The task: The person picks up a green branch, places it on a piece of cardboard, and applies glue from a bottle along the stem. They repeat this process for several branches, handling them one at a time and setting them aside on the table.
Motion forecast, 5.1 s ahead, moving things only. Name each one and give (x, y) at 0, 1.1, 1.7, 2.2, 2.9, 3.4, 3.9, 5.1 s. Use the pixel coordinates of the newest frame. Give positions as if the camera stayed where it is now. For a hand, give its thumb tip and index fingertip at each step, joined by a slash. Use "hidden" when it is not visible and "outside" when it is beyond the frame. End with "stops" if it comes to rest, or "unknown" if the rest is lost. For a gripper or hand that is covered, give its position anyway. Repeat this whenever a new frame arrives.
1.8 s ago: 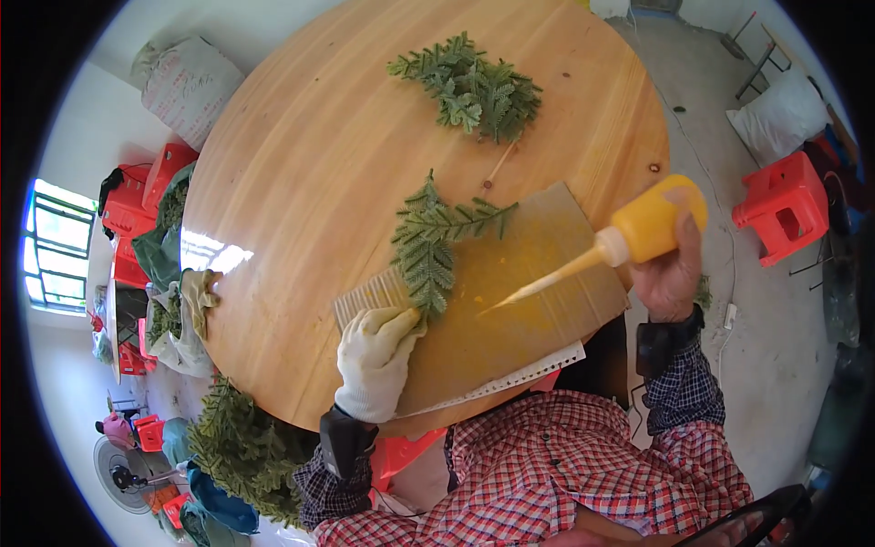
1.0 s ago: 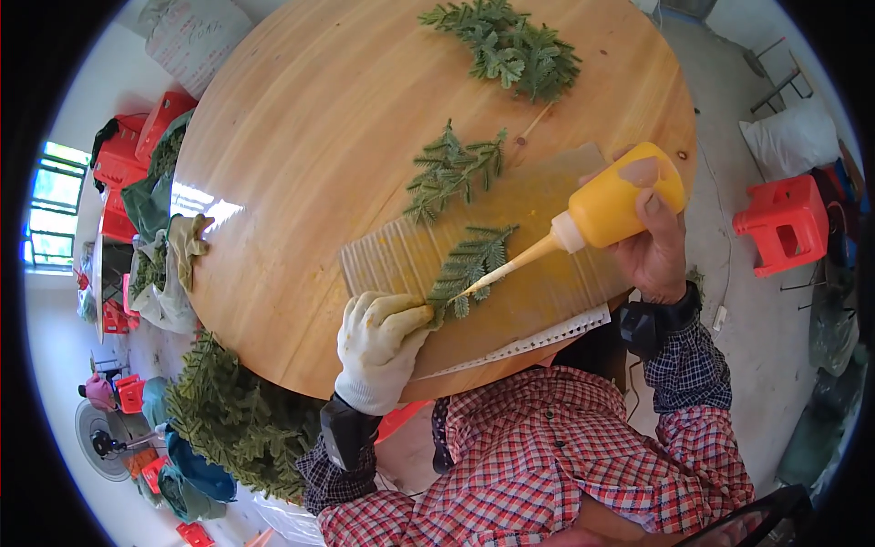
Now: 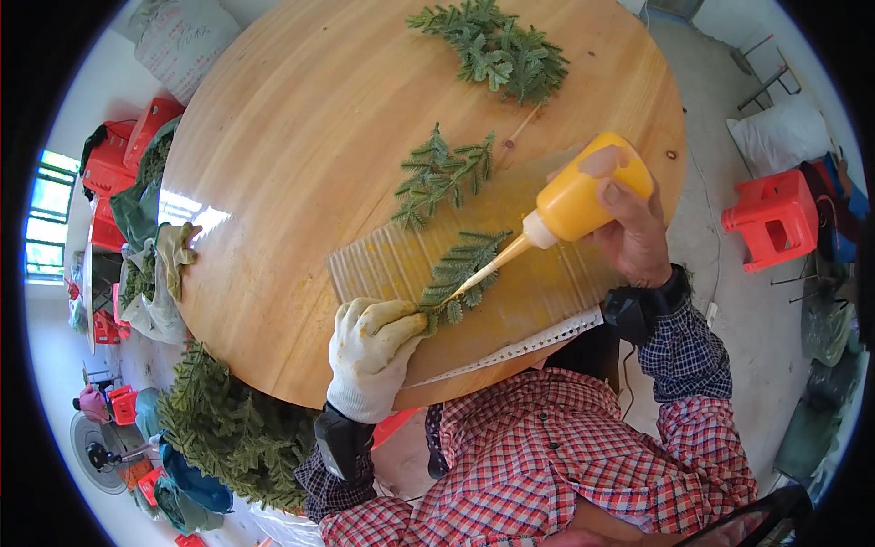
yellow squeeze bottle: (584, 194) (640, 171) (659, 172) (650, 167) (649, 180) (653, 184) (657, 185) (703, 203)
green fir branch: (461, 273) (460, 270) (439, 284) (165, 421) hidden hidden hidden hidden
green fir branch: (458, 170) (458, 170) (458, 170) (458, 170) (458, 170) (460, 163) (465, 171) (539, 255)
left hand: (418, 336)/(421, 321) (411, 334)/(415, 320) (385, 334)/(382, 323) (174, 453)/(168, 450) (324, 292)/(313, 272) (427, 216)/(406, 180) (439, 244)/(431, 225) (468, 281)/(464, 267)
right hand: (610, 173)/(592, 148) (665, 160)/(648, 146) (682, 171)/(668, 155) (677, 160)/(662, 146) (674, 174)/(662, 157) (676, 178)/(661, 160) (687, 180)/(668, 160) (732, 198)/(709, 174)

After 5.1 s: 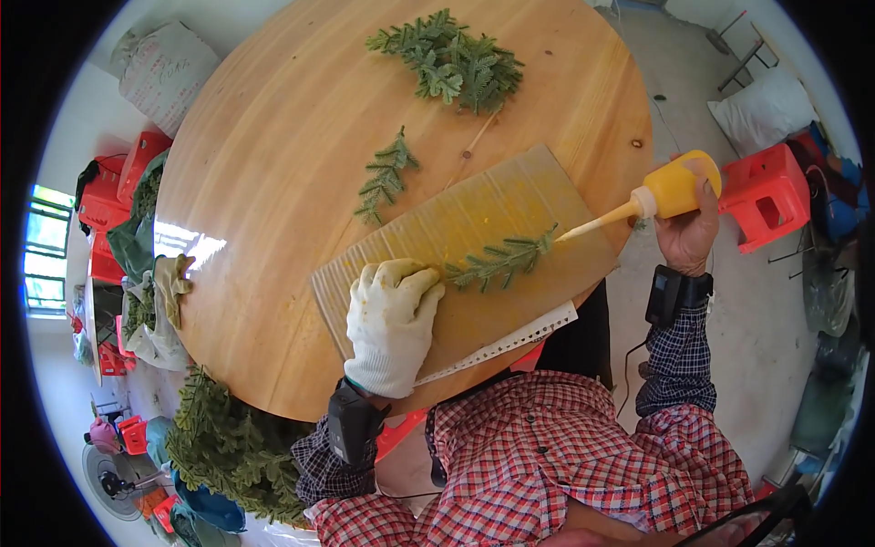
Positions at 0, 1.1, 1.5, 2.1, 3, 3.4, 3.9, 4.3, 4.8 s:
yellow squeeze bottle: (674, 187) (650, 211) (658, 209) (665, 183) (664, 159) (680, 158) (686, 166) (699, 174) (675, 174)
green fir branch: (503, 260) (545, 255) (546, 253) (546, 251) (544, 251) (545, 253) (550, 247) (531, 257) (533, 266)
left hand: (436, 292)/(431, 279) (519, 334)/(522, 304) (529, 334)/(533, 295) (532, 334)/(535, 296) (532, 336)/(532, 298) (527, 327)/(523, 296) (545, 290)/(528, 258) (503, 293)/(501, 266) (505, 294)/(511, 267)
right hand: (703, 179)/(677, 158) (680, 203)/(658, 183) (687, 202)/(665, 181) (691, 173)/(664, 138) (683, 142)/(658, 121) (705, 143)/(680, 122) (721, 153)/(691, 135) (731, 164)/(701, 139) (706, 164)/(678, 132)

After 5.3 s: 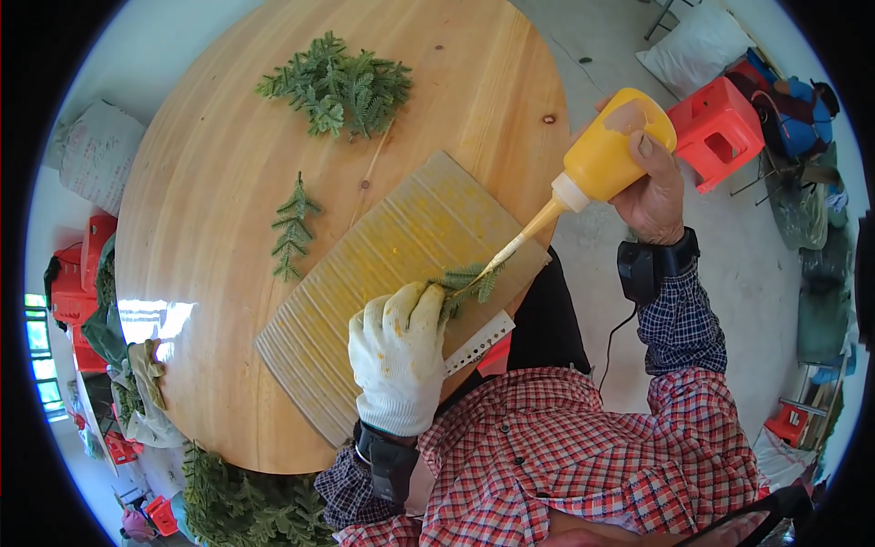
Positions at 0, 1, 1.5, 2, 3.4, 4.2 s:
yellow squeeze bottle: (610, 152) (647, 181) (622, 149) (587, 136) (571, 163) (545, 168)
green fir branch: (466, 284) (468, 291) (343, 310) (168, 509) hidden hidden
green fir branch: (293, 226) (293, 226) (293, 226) (293, 226) (299, 207) (398, 289)
left hand: (434, 320)/(433, 290) (433, 316)/(429, 291) (338, 348)/(316, 334) (179, 519)/(170, 520) (290, 254)/(280, 247) (352, 331)/(348, 322)
right hand: (635, 136)/(599, 107) (675, 168)/(643, 139) (654, 136)/(632, 119) (616, 126)/(595, 113) (601, 142)/(575, 130) (587, 143)/(550, 122)

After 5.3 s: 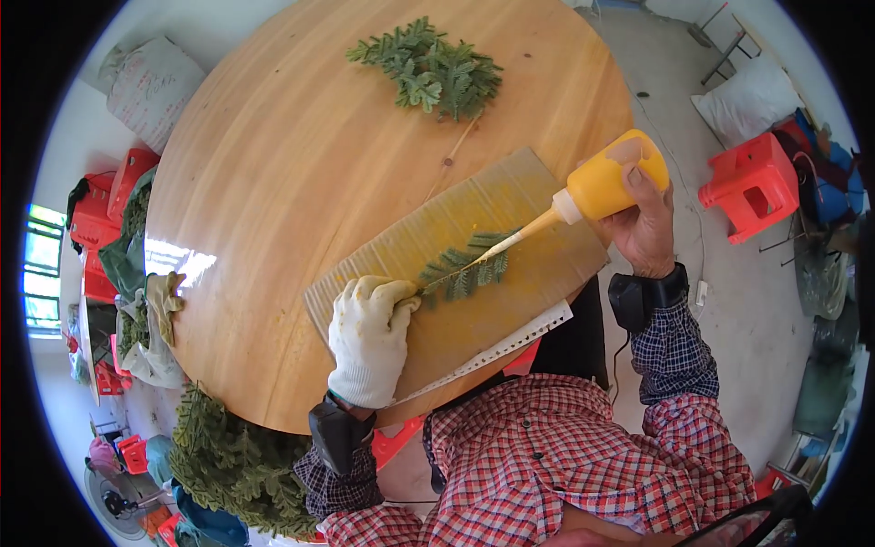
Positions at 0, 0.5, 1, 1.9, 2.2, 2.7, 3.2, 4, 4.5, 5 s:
yellow squeeze bottle: (608, 181) (631, 175) (640, 179) (612, 153) (610, 148) (609, 152) (602, 175) (589, 177) (597, 172) (603, 172)
green fir branch: (466, 268) (463, 267) (427, 285) (349, 326) (193, 466) hidden hidden hidden hidden hidden
bunch of green fir branches: (439, 72) (439, 72) (439, 72) (439, 72) (439, 72) (439, 72) (439, 72) (356, 168) (355, 166) (382, 175)
right hand: (632, 166)/(612, 146) (655, 163)/(638, 145) (663, 169)/(647, 154) (642, 143)/(625, 134) (636, 139)/(618, 127) (634, 142)/(617, 129) (629, 166)/(615, 158) (608, 169)/(602, 154) (598, 159)/(595, 148) (627, 163)/(612, 151)

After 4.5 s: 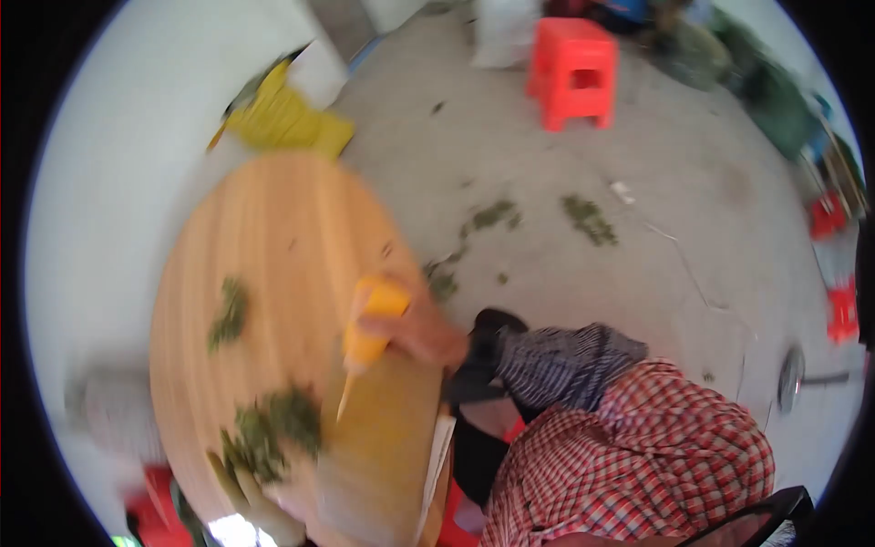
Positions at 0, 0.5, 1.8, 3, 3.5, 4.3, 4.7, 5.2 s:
yellow squeeze bottle: (372, 323) (379, 313) (425, 319) (421, 315) (377, 357) (380, 336) (362, 417) (361, 440)
green fir branch: hidden (359, 467) (375, 457) (357, 453) (356, 440) (315, 435) (309, 455) (309, 455)
green fir branch: hidden (305, 466) (324, 509) (324, 509) (328, 499) (353, 492) (356, 486) (355, 482)
left hand: (241, 470)/(211, 450) (314, 490)/(275, 463) (384, 484)/(356, 480) (337, 535)/(312, 531) (343, 523)/(328, 517) (370, 527)/(350, 522) (411, 512)/(380, 504) (422, 510)/(381, 503)
right hand: (357, 323)/(360, 302) (380, 295)/(373, 287) (438, 291)/(407, 275) (437, 289)/(410, 278) (378, 342)/(364, 327) (387, 322)/(365, 299) (364, 414)/(338, 373) (357, 449)/(338, 399)

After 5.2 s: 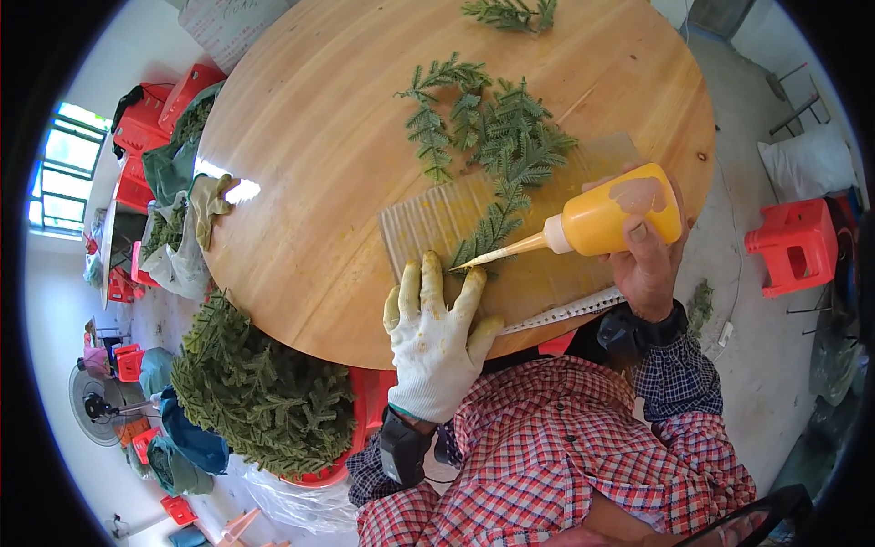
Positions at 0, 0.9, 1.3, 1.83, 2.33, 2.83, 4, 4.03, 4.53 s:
yellow squeeze bottle: (611, 215) (664, 213) (655, 207) (624, 213) (623, 222) (647, 217) (678, 202) (680, 202) (680, 194)
green fir branch: (491, 230) (482, 249) (480, 245) (477, 245) (478, 243) (480, 241) (480, 236) (479, 238) (220, 320)
left hand: (491, 322)/(475, 273) (446, 314)/(440, 278) (468, 299)/(459, 271) (478, 298)/(466, 261) (476, 298)/(466, 262) (475, 297)/(465, 265) (459, 292)/(449, 262) (460, 289)/(451, 261) (217, 341)/(201, 328)
right hand: (627, 217)/(631, 169) (700, 221)/(676, 162) (691, 212)/(668, 161) (641, 212)/(649, 171) (627, 225)/(653, 181) (662, 217)/(673, 180) (700, 201)/(690, 176) (705, 203)/(695, 179) (709, 195)/(696, 178)

